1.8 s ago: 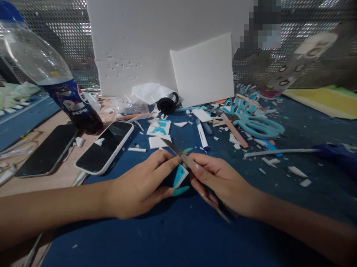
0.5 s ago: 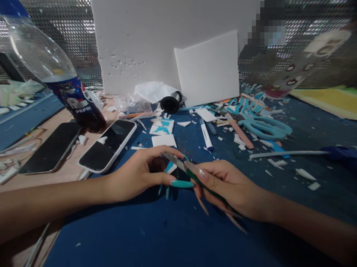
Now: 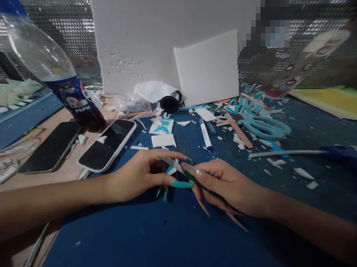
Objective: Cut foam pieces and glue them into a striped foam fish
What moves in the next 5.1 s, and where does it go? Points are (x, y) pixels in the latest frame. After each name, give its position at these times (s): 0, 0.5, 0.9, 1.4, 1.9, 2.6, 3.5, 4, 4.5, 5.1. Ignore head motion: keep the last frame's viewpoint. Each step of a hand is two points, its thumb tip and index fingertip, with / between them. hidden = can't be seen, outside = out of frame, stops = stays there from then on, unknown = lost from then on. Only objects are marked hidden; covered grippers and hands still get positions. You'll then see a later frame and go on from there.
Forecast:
green craft knife: (194, 179) (195, 180) (192, 180) (190, 179) (203, 166) (199, 167) (211, 139) (239, 121) (232, 121) (225, 125)
teal triangular foam piece: (172, 168) (175, 167) (174, 170) (175, 166) (172, 165) (166, 162) (161, 176) (161, 176) stops
left hand: (178, 180)/(186, 161) (176, 179)/(185, 166) (179, 182)/(186, 170) (180, 182)/(186, 169) (181, 186)/(177, 157) (177, 181)/(162, 159) (184, 201)/(153, 168) (179, 187)/(153, 168) (176, 179)/(162, 156) (171, 179)/(170, 153)
right hand: (188, 169)/(198, 199) (191, 171)/(201, 199) (189, 172)/(198, 201) (189, 173)/(195, 199) (191, 155)/(193, 174) (192, 168)/(175, 165) (202, 142)/(200, 133) (224, 125)/(219, 124) (216, 130)/(215, 129) (211, 133)/(214, 130)

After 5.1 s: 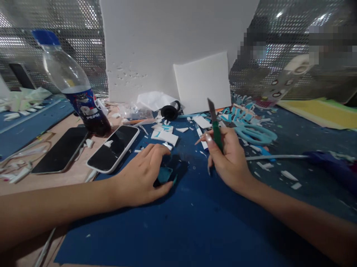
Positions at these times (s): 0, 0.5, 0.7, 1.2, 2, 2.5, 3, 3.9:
green craft knife: (216, 132) (176, 130) (179, 130) (207, 128) (220, 124) (219, 122) (213, 121) (226, 117)
teal triangular foam piece: (164, 174) (161, 170) (162, 170) (162, 168) (161, 166) (159, 167) (161, 167) (163, 167)
white foam piece with blue stripes: (168, 138) (168, 138) (170, 143) (191, 137) stops
left hand: (171, 179)/(171, 156) (170, 175)/(162, 157) (169, 174)/(162, 156) (167, 174)/(162, 157) (169, 172)/(162, 156) (170, 173)/(162, 154) (173, 192)/(175, 175) (166, 172)/(166, 157)
right hand: (205, 138)/(208, 136) (165, 156)/(176, 128) (169, 147)/(178, 129) (197, 138)/(203, 129) (207, 137)/(215, 125) (209, 127)/(208, 119) (206, 127)/(209, 119) (208, 126)/(213, 117)

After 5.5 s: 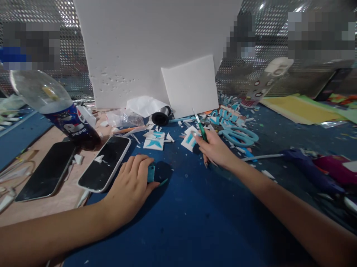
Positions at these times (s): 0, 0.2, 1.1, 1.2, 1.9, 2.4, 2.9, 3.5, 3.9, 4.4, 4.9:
green craft knife: hidden (200, 132) (179, 159) (178, 160) (187, 152) (183, 159) (188, 155) (189, 155) (189, 155) (190, 159) (191, 161)
white foam piece with blue stripes: hidden (187, 143) (175, 171) (174, 173) (174, 174) (173, 174) (176, 165) (175, 167) (174, 169) (174, 175) (176, 177)
left hand: (155, 178)/(153, 163) (156, 178)/(153, 162) (163, 184)/(155, 165) (163, 184)/(154, 165) (163, 188)/(158, 165) (160, 190)/(161, 169) (161, 189)/(160, 167) (160, 189)/(165, 173) (160, 191)/(161, 169) (164, 210)/(180, 183) (167, 212)/(179, 189)

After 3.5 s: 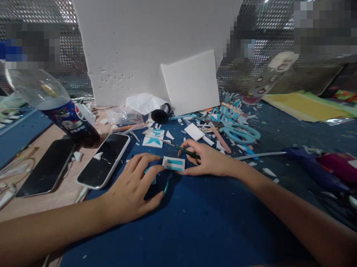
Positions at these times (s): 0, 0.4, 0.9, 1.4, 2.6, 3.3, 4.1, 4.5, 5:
green craft knife: (188, 152) (189, 152) (189, 156) (190, 158) (210, 151) (194, 162) (195, 174) (198, 169) hidden
white foam piece with blue stripes: (174, 164) (173, 166) (173, 173) (175, 174) (179, 185) (172, 188) (175, 191) stops
left hand: (159, 186)/(164, 170) (159, 189)/(160, 167) (163, 208)/(179, 180) (166, 210)/(178, 186) (164, 233)/(189, 203) (158, 258)/(182, 202) (158, 239)/(188, 207) (158, 237)/(187, 208) (157, 237)/(185, 207)
right hand: (181, 174)/(181, 153) (183, 175)/(178, 157) (187, 181)/(179, 159) (187, 182)/(180, 162) (200, 145)/(198, 154) (196, 160)/(181, 153) (201, 174)/(181, 166) (204, 167)/(183, 161) (204, 173)/(181, 172)

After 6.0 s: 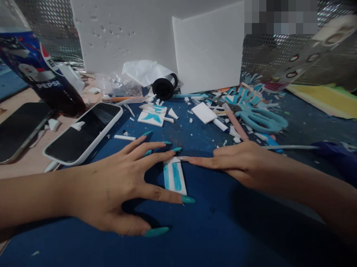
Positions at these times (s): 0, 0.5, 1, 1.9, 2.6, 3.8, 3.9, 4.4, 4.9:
green craft knife: hidden hidden hidden hidden hidden (216, 155) (210, 154) (213, 167) (220, 162)
white foam piece with blue stripes: (175, 177) (175, 176) (175, 177) (175, 177) (175, 176) (176, 163) (176, 162) (176, 164) (176, 166)
left hand: (146, 233)/(187, 201) (145, 234)/(187, 199) (146, 235)/(191, 199) (146, 236)/(189, 199) (136, 260)/(187, 194) (139, 248)/(188, 186) (138, 249)/(187, 184) (135, 253)/(185, 191) (142, 236)/(184, 188)

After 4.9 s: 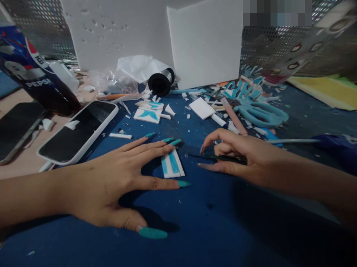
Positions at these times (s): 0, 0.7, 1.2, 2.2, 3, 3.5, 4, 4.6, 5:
left hand: (138, 233)/(181, 185) (137, 223)/(182, 179) (136, 222)/(178, 179) (143, 224)/(182, 185) (145, 224)/(183, 185) (147, 225)/(183, 177) (151, 222)/(184, 179) (151, 223)/(184, 179) (152, 220)/(183, 180)
right hand: (206, 161)/(203, 150) (223, 162)/(182, 158) (233, 163)/(180, 166) (228, 165)/(180, 166) (232, 170)/(180, 168) (237, 168)/(181, 168) (252, 163)/(192, 167) (238, 167)/(184, 168) (237, 167)/(183, 169)

